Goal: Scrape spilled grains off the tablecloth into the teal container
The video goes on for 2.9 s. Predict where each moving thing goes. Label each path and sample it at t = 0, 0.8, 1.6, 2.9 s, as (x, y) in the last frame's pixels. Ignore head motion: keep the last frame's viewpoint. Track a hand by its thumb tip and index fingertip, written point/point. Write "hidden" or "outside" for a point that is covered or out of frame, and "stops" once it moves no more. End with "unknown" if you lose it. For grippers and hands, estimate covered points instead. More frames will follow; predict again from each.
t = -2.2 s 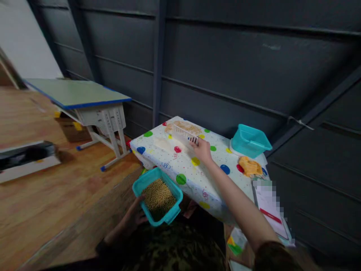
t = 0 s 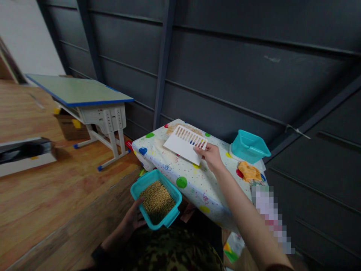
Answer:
white slotted plastic scraper: (185, 144) (170, 140) (176, 132) (204, 129)
right hand: (192, 146)/(195, 147) (178, 141)/(180, 141) (181, 136)/(181, 137) (208, 135)/(206, 135)

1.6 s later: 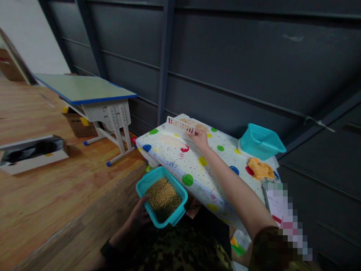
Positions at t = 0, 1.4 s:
white slotted plastic scraper: (180, 128) (210, 125)
right hand: (186, 132)/(186, 133) (214, 131)/(212, 131)

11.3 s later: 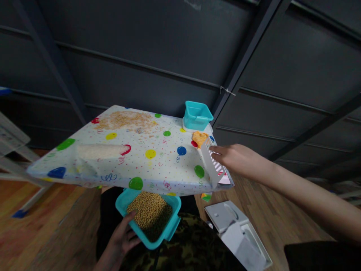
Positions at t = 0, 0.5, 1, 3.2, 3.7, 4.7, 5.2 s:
teal container of beans: (148, 215) (147, 215) (146, 212) hidden (135, 213) (139, 210) (139, 210)
white slotted plastic scraper: (210, 163) (184, 147) (173, 142) (154, 125) (153, 127) (149, 130) (147, 132)
left hand: (138, 211)/(135, 212) (133, 215)/(135, 214) (130, 213)/(131, 212) unknown
right hand: (221, 157)/(218, 162) (192, 138)/(188, 145) (171, 129)/(174, 136) (164, 125)/(161, 126) (161, 128)/(157, 127) (157, 130)/(153, 131) (155, 132)/(151, 131)

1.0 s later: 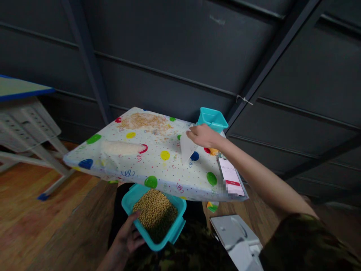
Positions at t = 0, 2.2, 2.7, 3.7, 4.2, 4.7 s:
teal container of beans: (154, 213) hidden (145, 212) (149, 209) stops
white slotted plastic scraper: (188, 146) (169, 129) (169, 130) (164, 132) (163, 135) (164, 135)
right hand: (187, 134)/(188, 140) (179, 129)/(175, 129) (176, 132)/(172, 130) (172, 133)/(168, 133) (170, 135)/(167, 134) (169, 137)/(168, 135)

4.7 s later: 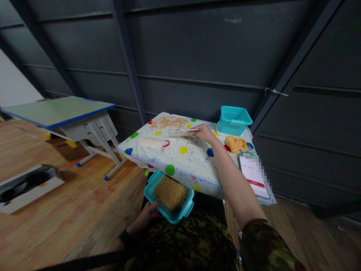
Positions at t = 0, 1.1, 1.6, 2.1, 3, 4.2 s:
teal container of beans: (169, 196) (160, 191) (161, 194) stops
left hand: (164, 201)/(162, 200) (156, 195)/(153, 196) stops
right hand: (188, 134)/(187, 133) (190, 133)/(194, 134) (192, 136)/(193, 136) (192, 136)/(192, 135) (191, 136)/(191, 136) (193, 138)/(194, 137)

